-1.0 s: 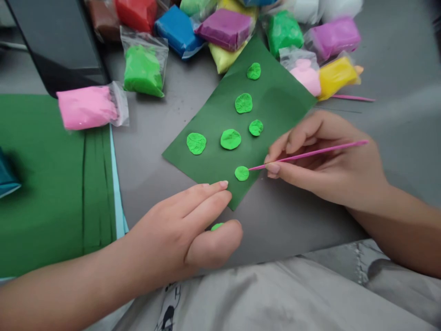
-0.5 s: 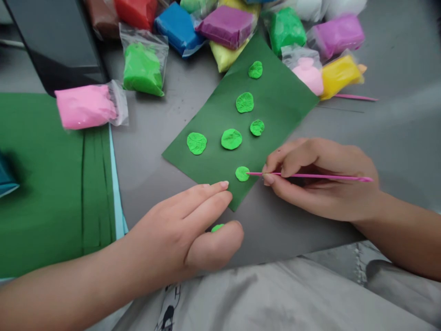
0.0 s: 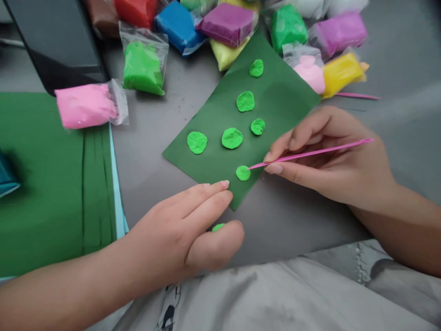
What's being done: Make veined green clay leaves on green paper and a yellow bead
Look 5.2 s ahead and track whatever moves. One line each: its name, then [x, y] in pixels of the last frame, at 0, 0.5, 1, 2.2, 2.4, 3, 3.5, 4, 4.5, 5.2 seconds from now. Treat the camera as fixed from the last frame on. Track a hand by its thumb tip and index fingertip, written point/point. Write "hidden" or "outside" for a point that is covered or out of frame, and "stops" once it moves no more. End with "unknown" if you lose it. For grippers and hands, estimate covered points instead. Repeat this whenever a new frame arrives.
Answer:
small green paper sheet with clay leaves: [241, 121] [242, 121] [244, 131] [244, 132] [247, 136] stops
pink plastic sculpting knife: [311, 153] [305, 152] [313, 146] [309, 151] [293, 141] [280, 147] [290, 148] [280, 151] [308, 191] [299, 200]
bright green clay piece: [218, 227] [219, 227] [225, 242] [225, 242] [227, 246] stops
left hand: [211, 219]/[224, 231] [212, 220]/[227, 231] [211, 232]/[228, 241] [216, 231]/[227, 249] [218, 234]/[226, 251] [219, 236]/[234, 248] [215, 236]/[233, 244] [215, 236]/[233, 246] [215, 237]/[237, 245] [214, 235]/[232, 244]
right hand: [263, 173]/[297, 157] [259, 176]/[288, 153] [269, 165]/[295, 160] [272, 170]/[296, 159] [272, 160]/[284, 140] [261, 164]/[269, 152] [261, 168]/[278, 154] [257, 166]/[271, 162] [257, 195]/[277, 205] unknown

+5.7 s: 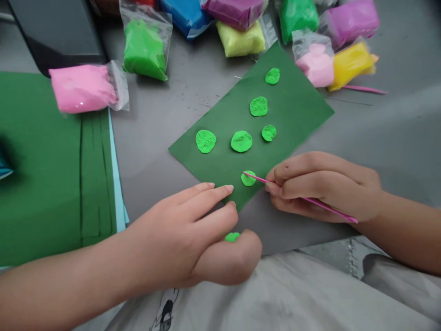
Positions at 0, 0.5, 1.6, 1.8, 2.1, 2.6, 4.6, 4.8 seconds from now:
small green paper sheet with clay leaves: [252, 125] [253, 126] [252, 145] [250, 144] [249, 143] [226, 151] stops
pink plastic sculpting knife: [300, 196] [345, 175] [352, 203] [350, 203] [345, 208] hidden [346, 206] [334, 172]
bright green clay piece: [232, 236] [235, 245] [253, 241] [250, 241] [248, 243] [255, 256] stops
left hand: [218, 228]/[235, 237] [217, 231]/[240, 245] [248, 239]/[259, 247] [246, 237]/[259, 245] [242, 236]/[257, 244] [246, 247]/[265, 258] [248, 250]/[263, 256] [248, 249]/[262, 256]
right hand: [272, 185]/[275, 203] [283, 169]/[306, 171] [308, 191]/[313, 204] [308, 193]/[316, 208] [306, 194]/[315, 210] unknown

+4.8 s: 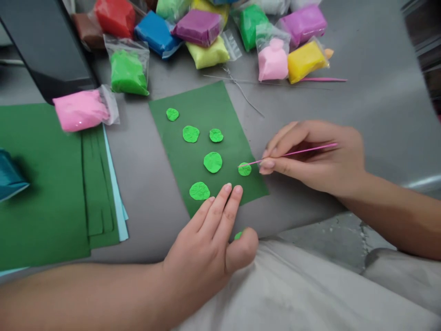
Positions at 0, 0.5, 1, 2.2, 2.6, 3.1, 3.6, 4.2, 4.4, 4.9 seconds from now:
small green paper sheet with clay leaves: [208, 149] [208, 148] [220, 155] [214, 166] [215, 161] stops
pink plastic sculpting knife: [289, 154] [287, 161] [341, 105] [288, 120] [306, 151] [325, 125] stops
bright green clay piece: [238, 235] [237, 236] [232, 246] [110, 138] [136, 109] [177, 94] [183, 36] hidden hidden hidden
left hand: [233, 231]/[246, 236] [230, 231]/[245, 235] [224, 237]/[238, 247] [137, 124]/[156, 139] [156, 104]/[152, 83] [179, 56]/[182, 77] [186, 46]/[200, 21] unknown
right hand: [262, 161]/[277, 167] [255, 172]/[278, 176] [363, 73]/[325, 112] [249, 138]/[276, 141] [278, 158]/[299, 160] [356, 70]/[333, 68] [190, 33]/[181, 33] unknown

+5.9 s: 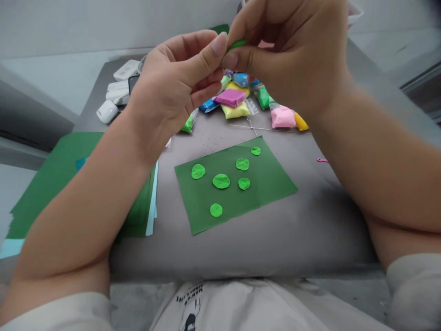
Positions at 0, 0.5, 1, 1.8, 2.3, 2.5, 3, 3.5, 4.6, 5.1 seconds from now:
bright green clay piece: [236, 46] [244, 39] [250, 32] [255, 22] [238, 45] [237, 85] [249, 148] [252, 162] [254, 168] [247, 169]
left hand: [224, 38]/[222, 46] [211, 38]/[210, 50] [195, 55]/[203, 54] [208, 76]/[218, 74] [212, 82]/[221, 79] [223, 83]/[232, 97] [262, 149]/[245, 154] [272, 178]/[248, 163] [268, 194]/[249, 154] [272, 179]/[242, 180]
right hand: [222, 65]/[225, 62] outside/[246, 19] [237, 21]/[238, 45] [241, 17]/[243, 38] [229, 57]/[233, 48] [227, 90]/[233, 89] [245, 145]/[245, 152] [244, 173]/[246, 146] [249, 173]/[255, 167] [272, 157]/[251, 165]

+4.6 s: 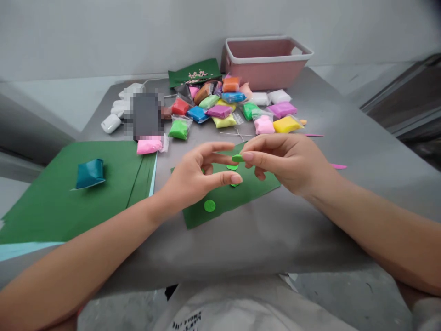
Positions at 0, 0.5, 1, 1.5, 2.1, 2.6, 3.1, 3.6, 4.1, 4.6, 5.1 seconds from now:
bright green clay piece: [238, 158] [233, 160] [236, 161] [233, 153] [227, 150] [233, 160] [236, 160] [237, 163] [241, 161] [233, 159] [234, 154]
left hand: [251, 180]/[236, 153] [252, 165]/[231, 173] [260, 181]/[236, 169] [257, 171]/[239, 159] [247, 151]/[227, 159] [254, 165]/[233, 173] [255, 169]/[239, 169] [257, 165]/[237, 176] [256, 178]/[239, 161] [256, 170]/[233, 172] [254, 171]/[231, 153]
right hand: [232, 160]/[240, 160] [246, 142]/[236, 159] [231, 160]/[238, 162] [234, 162]/[235, 158] [247, 147]/[231, 150] [230, 165]/[236, 165] [233, 159]/[240, 165] [236, 149]/[235, 160] [230, 154]/[242, 165] [239, 147]/[229, 156] [232, 154]/[240, 160]

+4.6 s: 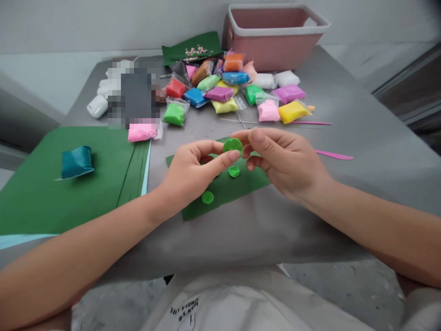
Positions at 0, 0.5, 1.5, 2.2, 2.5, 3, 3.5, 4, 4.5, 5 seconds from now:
bright green clay piece: [233, 147] [235, 142] [233, 152] [234, 145] [241, 142] [257, 167] [261, 165] [261, 161] stops
left hand: [259, 159]/[233, 162] [256, 160]/[230, 141] [252, 166]/[225, 133] [239, 144]/[222, 127] [229, 140]/[229, 136] [233, 151]/[230, 147] [231, 158]/[230, 151] [234, 162]/[233, 156] [230, 168]/[238, 165] [213, 146]/[218, 143]
right hand: [242, 132]/[229, 144] [232, 141]/[240, 149] [229, 147]/[234, 156] [232, 137]/[233, 146] [241, 141]/[239, 140] [260, 165]/[252, 156] [272, 162]/[256, 152] [271, 161]/[259, 149] [272, 180]/[263, 156] [275, 185]/[264, 155]

